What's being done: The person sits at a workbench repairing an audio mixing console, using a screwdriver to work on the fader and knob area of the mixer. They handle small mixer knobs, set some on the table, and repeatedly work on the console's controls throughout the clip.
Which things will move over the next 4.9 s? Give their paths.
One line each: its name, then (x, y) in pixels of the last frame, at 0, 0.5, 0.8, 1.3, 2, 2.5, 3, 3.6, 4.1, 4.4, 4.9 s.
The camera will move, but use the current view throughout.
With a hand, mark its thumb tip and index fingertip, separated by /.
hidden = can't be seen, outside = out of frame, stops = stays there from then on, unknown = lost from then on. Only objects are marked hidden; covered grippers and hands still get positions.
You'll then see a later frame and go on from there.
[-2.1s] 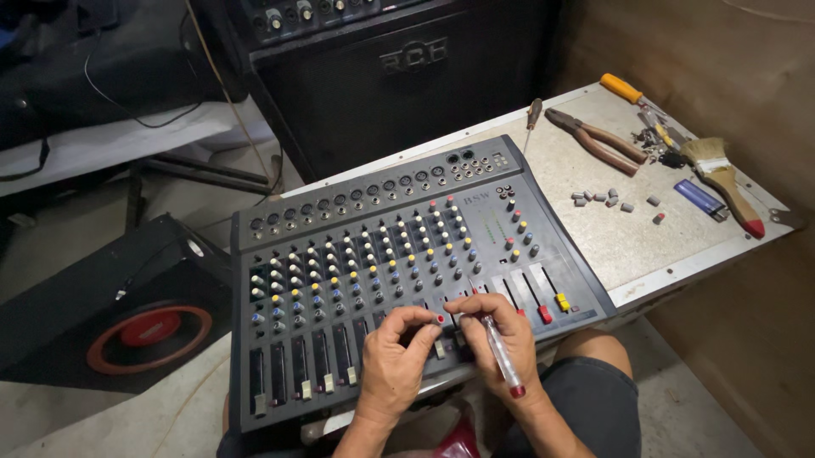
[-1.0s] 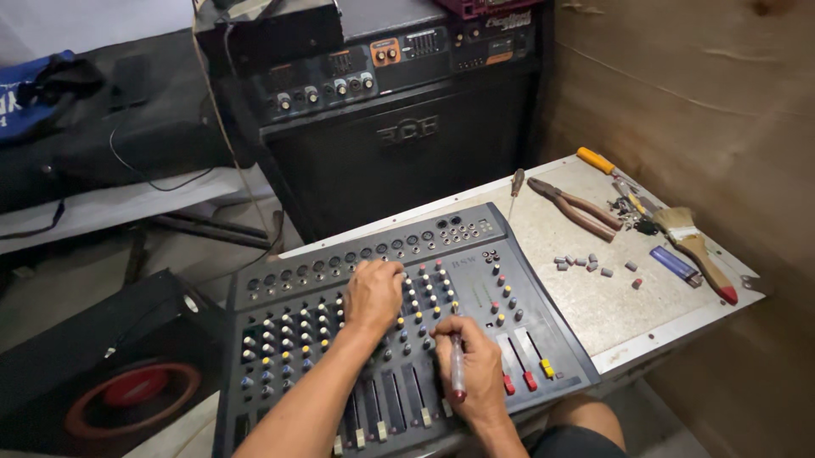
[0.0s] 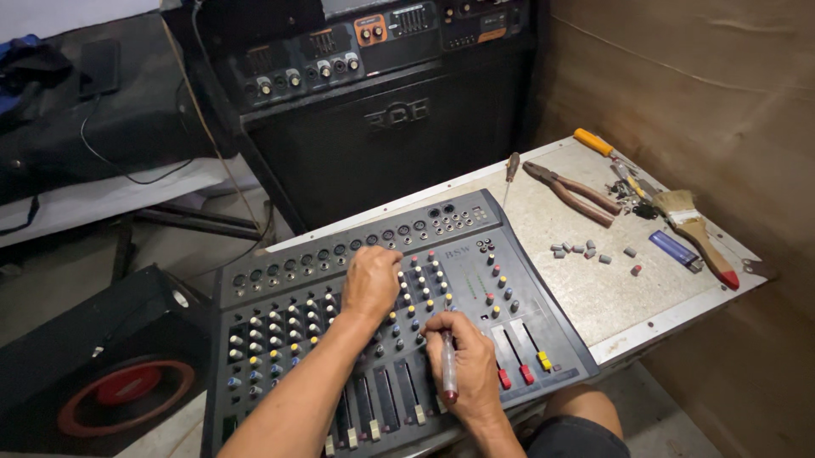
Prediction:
clear-handled screwdriver with red cap: (448, 364) (443, 362) (440, 362) (440, 363) (502, 367) (648, 322) (642, 285) (618, 294) (557, 341) (482, 372) (398, 424)
left hand: (395, 265)/(400, 260) (387, 262)/(390, 253) (391, 260)/(392, 259) (389, 272)/(409, 257) (469, 291)/(475, 266) (577, 311)/(589, 288) (596, 317)/(598, 287) (585, 316)/(583, 289) (519, 317)/(523, 308) (432, 351)/(434, 341) (366, 392)/(365, 379)
right hand: (432, 332)/(431, 325) (426, 332)/(426, 326) (424, 331)/(425, 326) (424, 331)/(425, 326) (485, 325)/(486, 320) (641, 292)/(652, 292) (639, 271)/(654, 264) (619, 279)/(627, 278) (556, 307)/(566, 301) (465, 336)/(474, 327) (383, 387)/(385, 377)

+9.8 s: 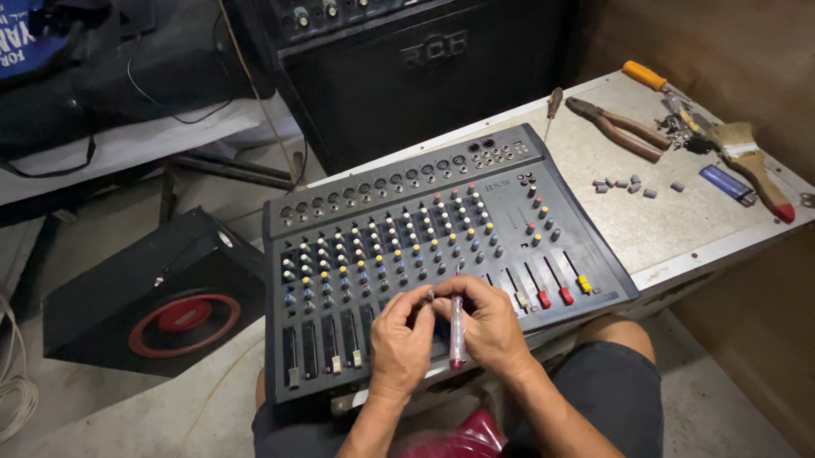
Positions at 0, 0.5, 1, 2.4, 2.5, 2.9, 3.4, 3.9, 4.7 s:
clear-handled screwdriver with red cap: (456, 328) (471, 326) (479, 322) (467, 327) (474, 324) (477, 322) stops

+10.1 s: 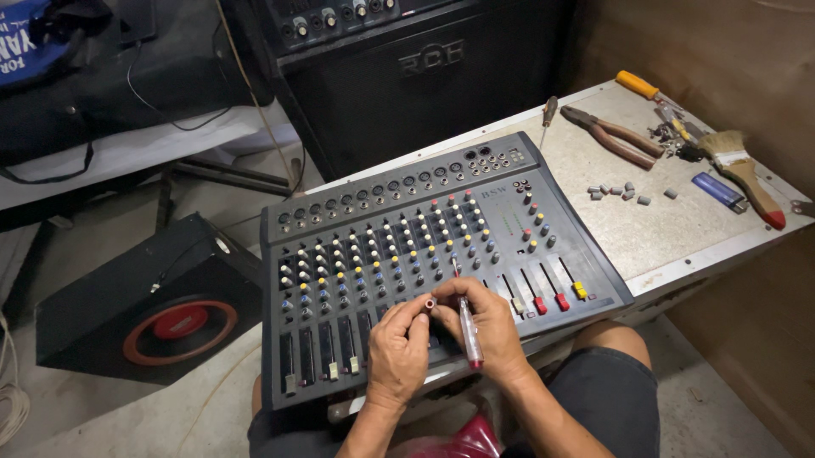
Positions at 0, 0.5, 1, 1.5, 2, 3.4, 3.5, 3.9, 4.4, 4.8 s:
clear-handled screwdriver with red cap: (469, 332) (464, 332) (460, 334) (465, 346) (475, 341) (493, 336) (478, 341) (477, 317) (480, 277) (480, 263)
gray mixer knob with red top: (429, 304) (429, 306) (429, 303) (432, 312) (433, 309) (426, 304) (425, 305) (419, 264) (412, 219) (416, 203)
left hand: (420, 316)/(426, 297) (418, 319)/(428, 296) (430, 313)/(424, 297) (427, 318)/(425, 307) (425, 315)/(428, 307) (425, 309)/(424, 299) (428, 307)/(422, 296) (434, 307)/(429, 301) (412, 222)/(410, 218) (418, 203)/(420, 198)
right hand: (435, 310)/(440, 294) (431, 315)/(439, 295) (433, 317)/(441, 292) (437, 320)/(440, 302) (439, 315)/(444, 303) (470, 300)/(473, 291) (459, 308)/(462, 297) (454, 290)/(458, 281) (453, 256)/(458, 251) (452, 243)/(454, 240)

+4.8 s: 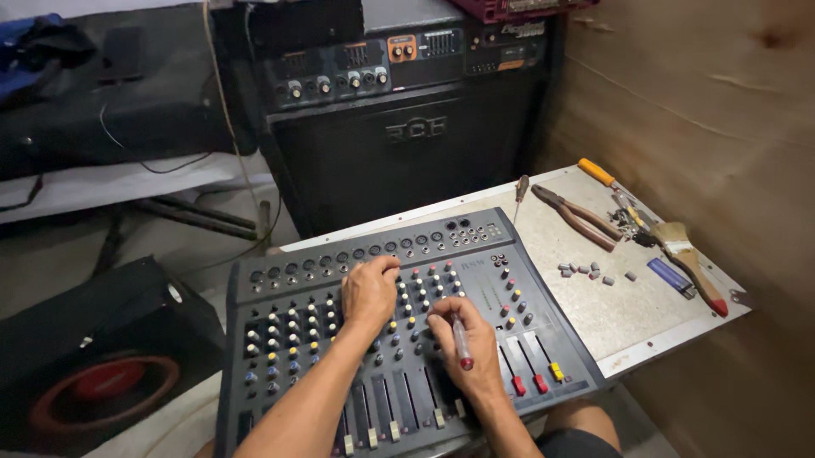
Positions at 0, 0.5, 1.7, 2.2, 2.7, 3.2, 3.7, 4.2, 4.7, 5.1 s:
clear-handled screwdriver with red cap: (460, 341) (456, 343) (454, 344) (454, 344) (454, 345) (454, 350) (504, 367) (619, 324) (598, 294) (592, 293)
left hand: (396, 270)/(397, 265) (397, 274)/(398, 270) (396, 277)/(397, 275) (394, 275)/(396, 275) (393, 275)/(394, 275) (436, 336)/(431, 325) (488, 351)/(487, 335) (549, 373)/(541, 341) (542, 362)/(534, 339) (543, 362)/(538, 339)
right hand: (431, 318)/(434, 314) (431, 323)/(434, 318) (431, 324)/(436, 318) (430, 325)/(435, 319) (431, 325)/(435, 319) (436, 330)/(438, 319) (494, 342)/(500, 328) (604, 310)/(616, 300) (591, 287)/(598, 273) (591, 291)/(594, 273)

